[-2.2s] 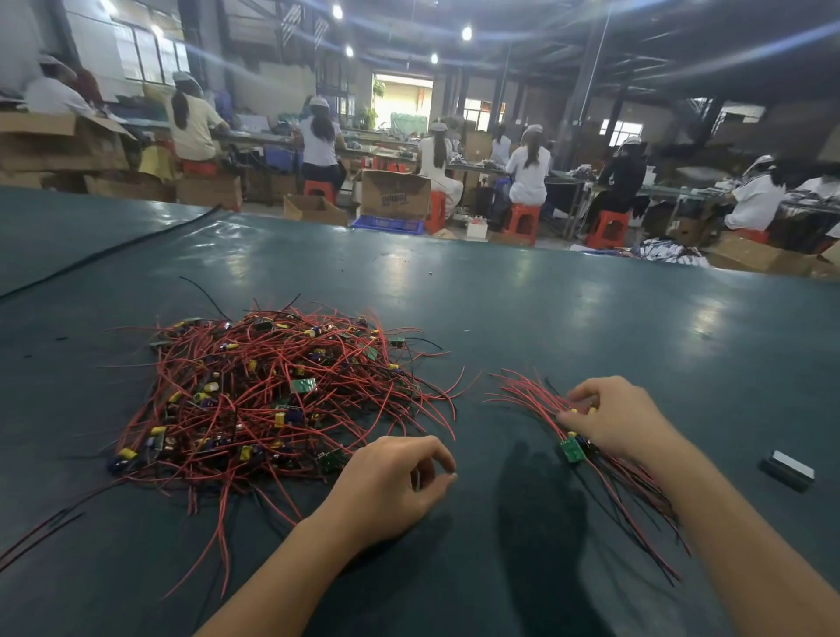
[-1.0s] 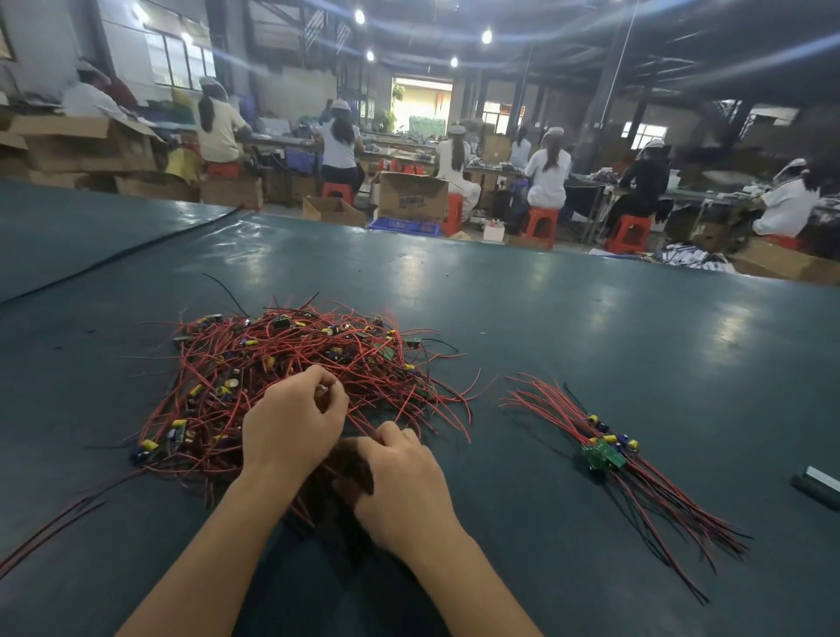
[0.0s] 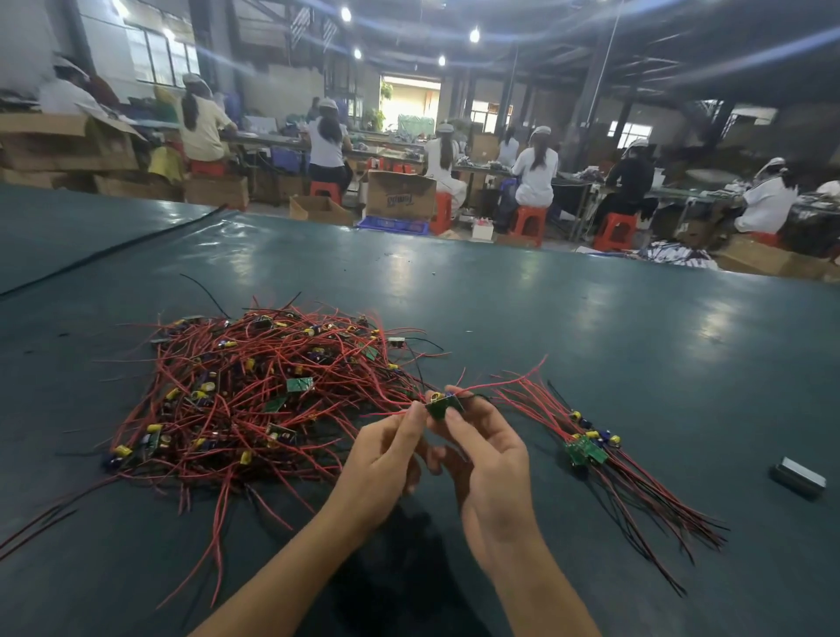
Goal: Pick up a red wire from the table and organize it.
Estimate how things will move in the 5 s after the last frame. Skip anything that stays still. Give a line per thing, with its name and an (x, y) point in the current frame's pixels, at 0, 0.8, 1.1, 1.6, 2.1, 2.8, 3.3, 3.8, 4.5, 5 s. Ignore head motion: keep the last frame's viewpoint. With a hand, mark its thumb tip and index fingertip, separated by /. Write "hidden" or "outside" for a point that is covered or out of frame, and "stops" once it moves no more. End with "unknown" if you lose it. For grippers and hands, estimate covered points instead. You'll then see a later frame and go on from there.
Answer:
red wire with small circuit board: (441, 405) (433, 419) (429, 423) (420, 421) (406, 412) (419, 415) (415, 408) stops
left hand: (423, 404)/(448, 439) (423, 406)/(429, 405) (425, 409)/(429, 419) (429, 425)/(428, 416) (414, 414)/(412, 407) (430, 422)/(426, 410) (422, 417)/(418, 405) (416, 413)/(415, 406) (413, 409)/(416, 398) (410, 400)/(420, 399)
right hand: (439, 411)/(439, 395) (440, 413)/(430, 418) (435, 419)/(422, 423) (458, 420)/(452, 422) (512, 417)/(509, 411) (426, 414)/(420, 411) (496, 406)/(506, 418) (520, 409)/(520, 411) (497, 394)/(485, 407) (428, 414)/(426, 413)

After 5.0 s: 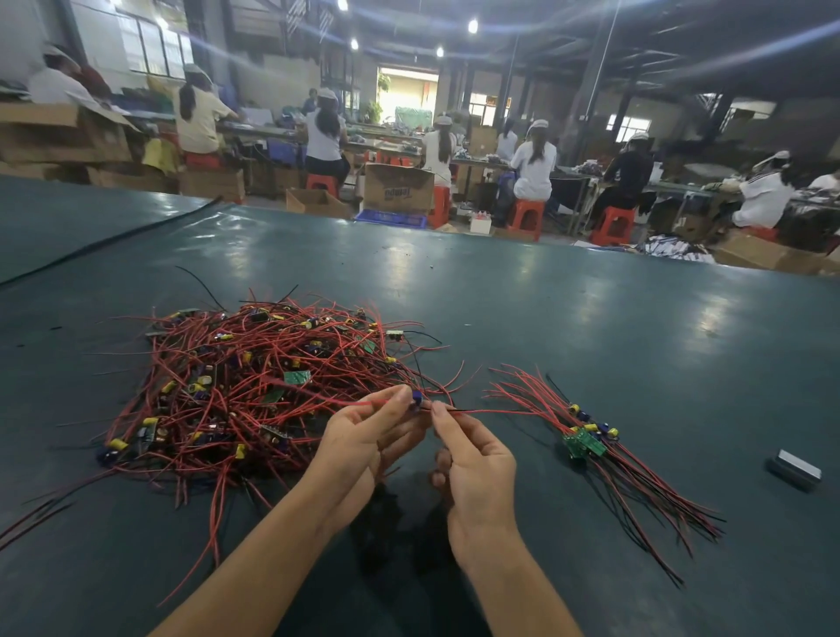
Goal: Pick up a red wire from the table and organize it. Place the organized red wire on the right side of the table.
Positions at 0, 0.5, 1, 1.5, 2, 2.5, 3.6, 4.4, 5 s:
red wire with small circuit board: (413, 398) (417, 426) (444, 411) (407, 419) (397, 412) (392, 409) (554, 385) (554, 429) (554, 460)
left hand: (410, 393)/(420, 392) (433, 408)/(430, 431) (464, 441)/(444, 447) (432, 404)/(435, 432) (414, 397)/(394, 436) (405, 394)/(388, 435) (448, 455)/(410, 459) (310, 368)/(324, 358) (303, 397)/(296, 371)
right hand: (428, 407)/(426, 406) (438, 391)/(415, 424) (450, 401)/(431, 409) (417, 413)/(403, 418) (494, 400)/(486, 397) (496, 396)/(493, 392) (532, 345)/(527, 364) (470, 392)/(472, 369) (424, 433)/(425, 407)

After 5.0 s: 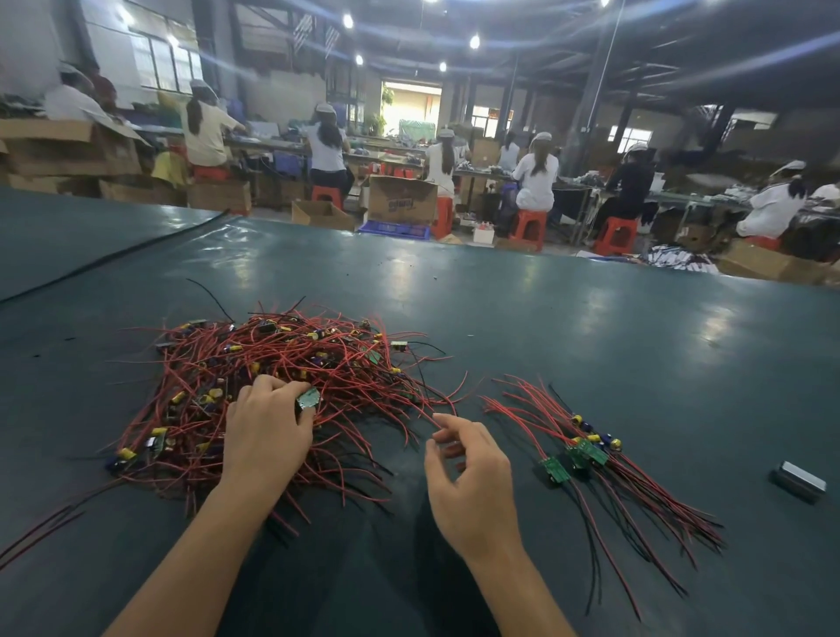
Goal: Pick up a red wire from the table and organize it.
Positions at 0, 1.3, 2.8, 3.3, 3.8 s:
red wire with small circuit board: hidden (280, 454) (402, 366) (427, 423) (432, 423)
red wire with small circuit board: (307, 398) (341, 393) stops
left hand: (308, 407)/(301, 381) (276, 453)/(304, 417) (405, 342)/(404, 370) (422, 407)/(433, 439) (448, 410)/(444, 445)
right hand: (427, 444)/(427, 418) (424, 441)/(423, 419) (459, 404)/(490, 382) (439, 407)/(424, 419) (448, 408)/(427, 416)

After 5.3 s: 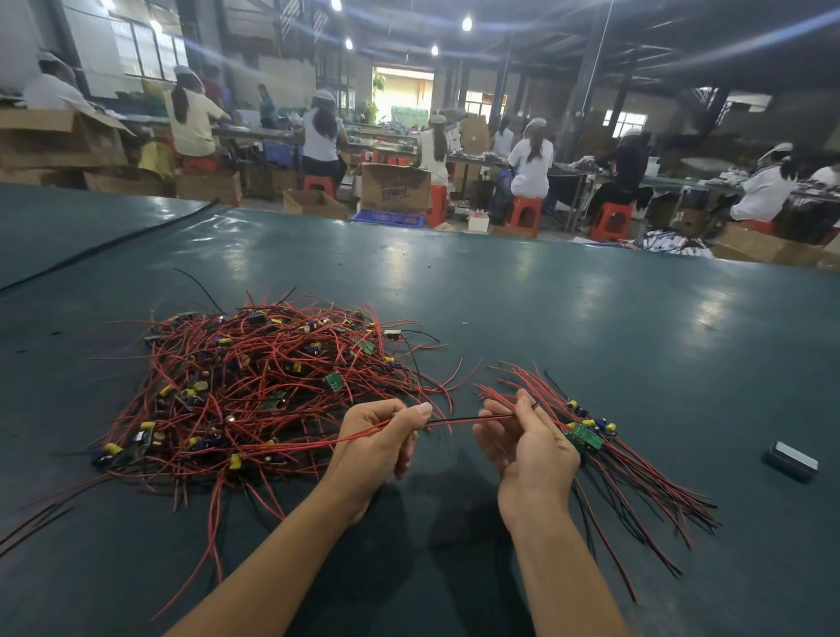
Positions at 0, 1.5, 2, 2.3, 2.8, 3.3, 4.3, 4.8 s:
red wire with small circuit board: (413, 422) (441, 449) (466, 399) (435, 407) (417, 411) stops
left hand: (430, 407)/(413, 445) (460, 436)/(452, 460) (449, 433)/(442, 429) (454, 413)/(437, 443) (431, 399)/(433, 437) (436, 395)/(408, 437) (418, 394)/(399, 436) (428, 396)/(405, 443)
right hand: (511, 394)/(504, 389) (429, 418)/(408, 435) (470, 389)/(453, 397) (442, 398)/(428, 407) (427, 409)/(420, 412) (468, 399)/(473, 407) (517, 396)/(523, 391) (545, 387)/(525, 394)

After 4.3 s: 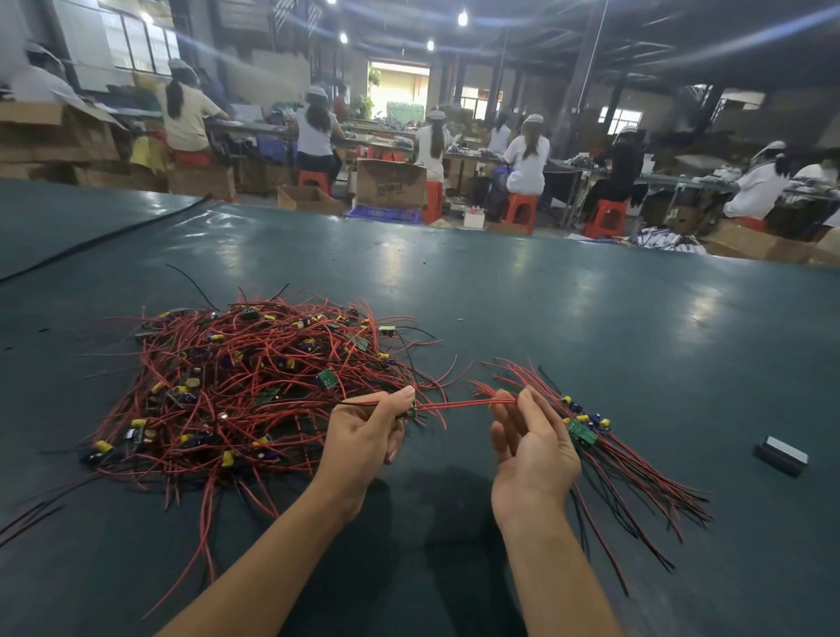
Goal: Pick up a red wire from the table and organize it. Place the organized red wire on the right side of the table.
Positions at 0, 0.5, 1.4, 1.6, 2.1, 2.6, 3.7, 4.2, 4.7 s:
red wire with small circuit board: (404, 408) (404, 407) (575, 359) (584, 377) (576, 409) (569, 439) stops
red wire with small circuit board: (327, 378) (327, 378) (327, 378) (327, 378) (327, 378) (327, 382) (443, 395) (417, 424) (417, 422)
left hand: (412, 390)/(392, 432) (422, 392)/(399, 439) (452, 454)/(449, 437) (453, 458)/(451, 446) (457, 458)/(455, 451) (339, 385)/(330, 361) (431, 413)/(407, 405) (410, 392)/(401, 436) (419, 385)/(423, 438)
right hand: (511, 392)/(517, 387) (539, 382)/(519, 390) (559, 332)/(550, 345) (559, 343)/(561, 367) (546, 388)/(560, 382) (439, 403)/(447, 375) (448, 393)/(447, 389) (418, 403)/(429, 418) (443, 399)/(443, 408)

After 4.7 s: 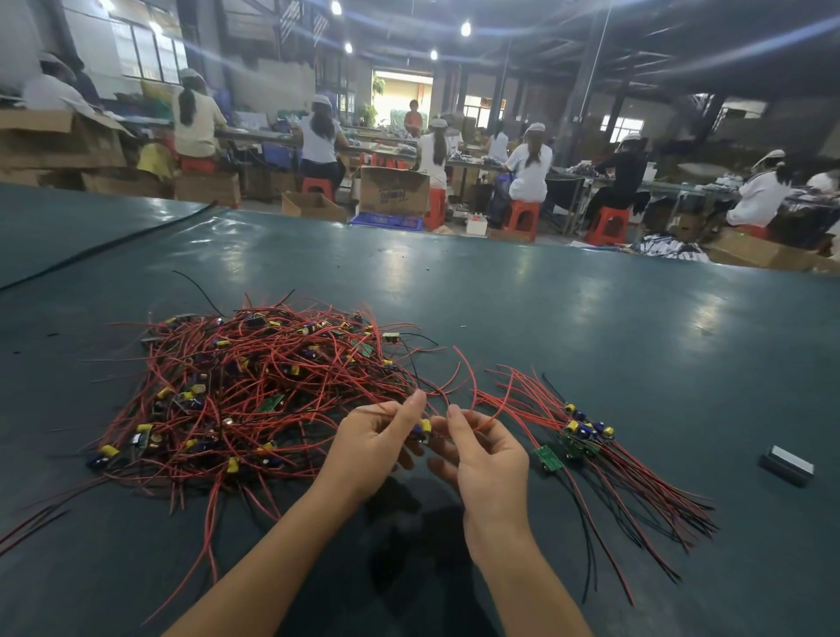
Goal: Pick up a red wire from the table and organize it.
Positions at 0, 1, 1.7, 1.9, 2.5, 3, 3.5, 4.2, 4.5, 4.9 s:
red wire with small circuit board: (421, 429) (423, 421) (400, 420) (399, 421) (396, 421) (401, 420) (387, 412) (389, 413) (397, 418) (399, 393)
left hand: (424, 393)/(428, 445) (433, 417)/(436, 422) (435, 428)/(426, 410) (431, 430)/(422, 412) (427, 426)/(418, 411) (433, 425)/(426, 410) (421, 417)/(412, 403) (425, 416)/(413, 402) (433, 428)/(423, 410) (411, 388)/(423, 397)
right hand: (447, 406)/(447, 415) (433, 417)/(427, 414) (444, 417)/(438, 415) (464, 412)/(458, 408) (466, 405)/(466, 408) (445, 410)/(451, 417) (494, 401)/(492, 404) (478, 393)/(478, 400) (434, 405)/(433, 408) (404, 419)/(405, 404)

